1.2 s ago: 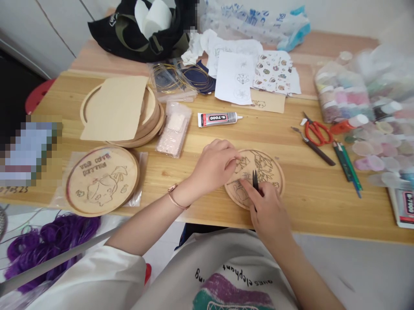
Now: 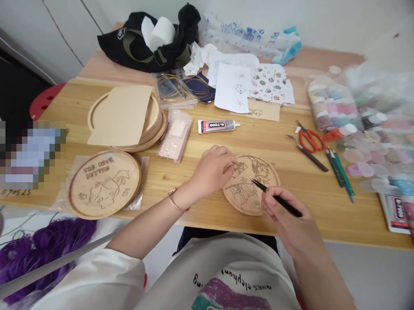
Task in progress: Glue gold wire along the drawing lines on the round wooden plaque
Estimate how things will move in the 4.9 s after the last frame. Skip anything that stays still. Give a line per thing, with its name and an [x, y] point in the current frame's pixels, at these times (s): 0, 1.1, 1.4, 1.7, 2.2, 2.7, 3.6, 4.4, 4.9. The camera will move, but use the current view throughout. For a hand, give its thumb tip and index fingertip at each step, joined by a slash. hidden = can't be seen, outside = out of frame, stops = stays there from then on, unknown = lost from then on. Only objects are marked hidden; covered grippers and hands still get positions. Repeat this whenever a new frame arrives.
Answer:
black tweezers: [277, 198] [289, 201] [296, 206] [369, 291] outside [302, 232] [282, 210] [282, 210] [286, 213]
left hand: [231, 166]/[237, 166] [232, 164]/[237, 163] [233, 157]/[236, 160] [233, 158]/[230, 164] [234, 163]/[236, 160] [224, 192]/[224, 179] [244, 215]/[248, 201] stops
right hand: [266, 195]/[266, 200] [305, 200]/[285, 193] [318, 203]/[292, 198] [409, 238]/[375, 306] outside/[410, 305] [319, 241]/[297, 221] [274, 210]/[269, 203] [274, 211]/[268, 203] [278, 213]/[275, 200]

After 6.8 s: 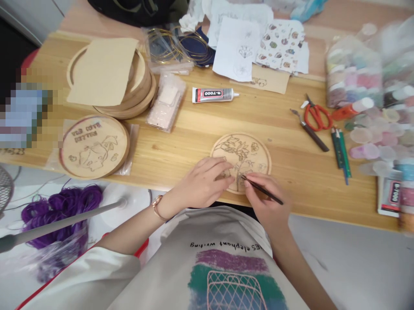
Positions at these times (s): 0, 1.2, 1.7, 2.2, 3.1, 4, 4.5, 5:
black tweezers: [262, 189] [258, 189] [258, 190] [258, 190] [265, 186] [260, 176] stops
right hand: [247, 183]/[245, 179] [243, 183]/[242, 179] [243, 183]/[242, 180] [244, 183]/[242, 180] [250, 179]/[247, 177] [248, 174]/[241, 176] stops

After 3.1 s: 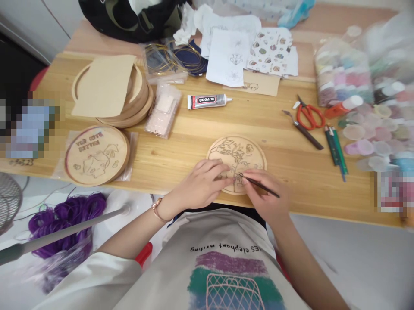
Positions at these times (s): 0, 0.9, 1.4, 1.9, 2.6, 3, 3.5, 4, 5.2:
black tweezers: [259, 185] [255, 176] [254, 176] [254, 175] [253, 175] [253, 175] [253, 176] [252, 174] [253, 172]

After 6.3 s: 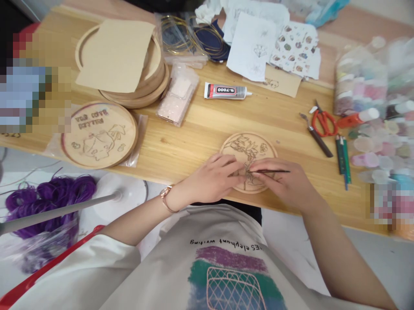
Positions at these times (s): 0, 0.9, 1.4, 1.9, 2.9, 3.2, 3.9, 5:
round wooden plaque with floral line drawing: [249, 162] [248, 163] [250, 165] [253, 165] [244, 168] stops
black tweezers: [270, 171] [269, 174] [292, 184] [305, 185] [332, 171] [294, 190] [289, 191] [289, 191]
left hand: [233, 183]/[244, 181] [232, 183]/[245, 181] [231, 184]/[245, 182] [235, 184]/[251, 168] [238, 192]/[245, 177] [244, 192]/[248, 176] stops
right hand: [255, 172]/[249, 174] [255, 173]/[248, 175] [276, 181]/[271, 178] [287, 181]/[282, 177] [300, 165]/[297, 161] [274, 184]/[278, 178] [269, 185]/[274, 179] [270, 185]/[274, 179]

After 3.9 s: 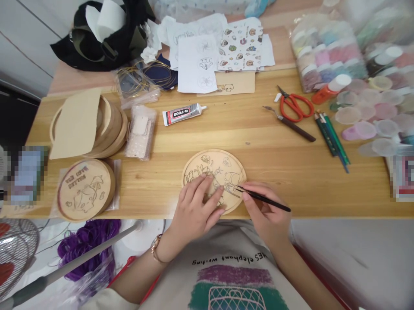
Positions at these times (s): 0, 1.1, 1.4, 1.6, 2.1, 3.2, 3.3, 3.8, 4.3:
left hand: [222, 208]/[223, 189] [223, 209]/[225, 190] [230, 228]/[231, 205] [234, 229]/[233, 206] [236, 229]/[235, 202] [229, 215]/[226, 191] [228, 216]/[226, 191] [230, 218]/[228, 196] [230, 216]/[229, 194]

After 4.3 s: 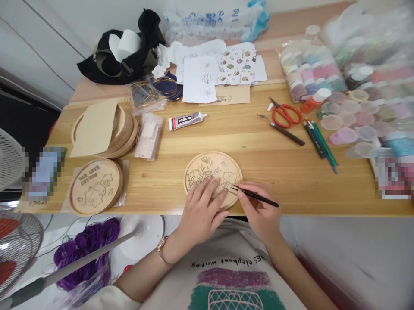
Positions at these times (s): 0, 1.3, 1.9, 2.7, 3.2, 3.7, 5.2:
left hand: [228, 211]/[227, 192] [207, 192]/[205, 195] [179, 219]/[181, 223] [176, 245]/[177, 237] [172, 243]/[176, 240] [179, 250]/[179, 244] [186, 246]/[186, 237]

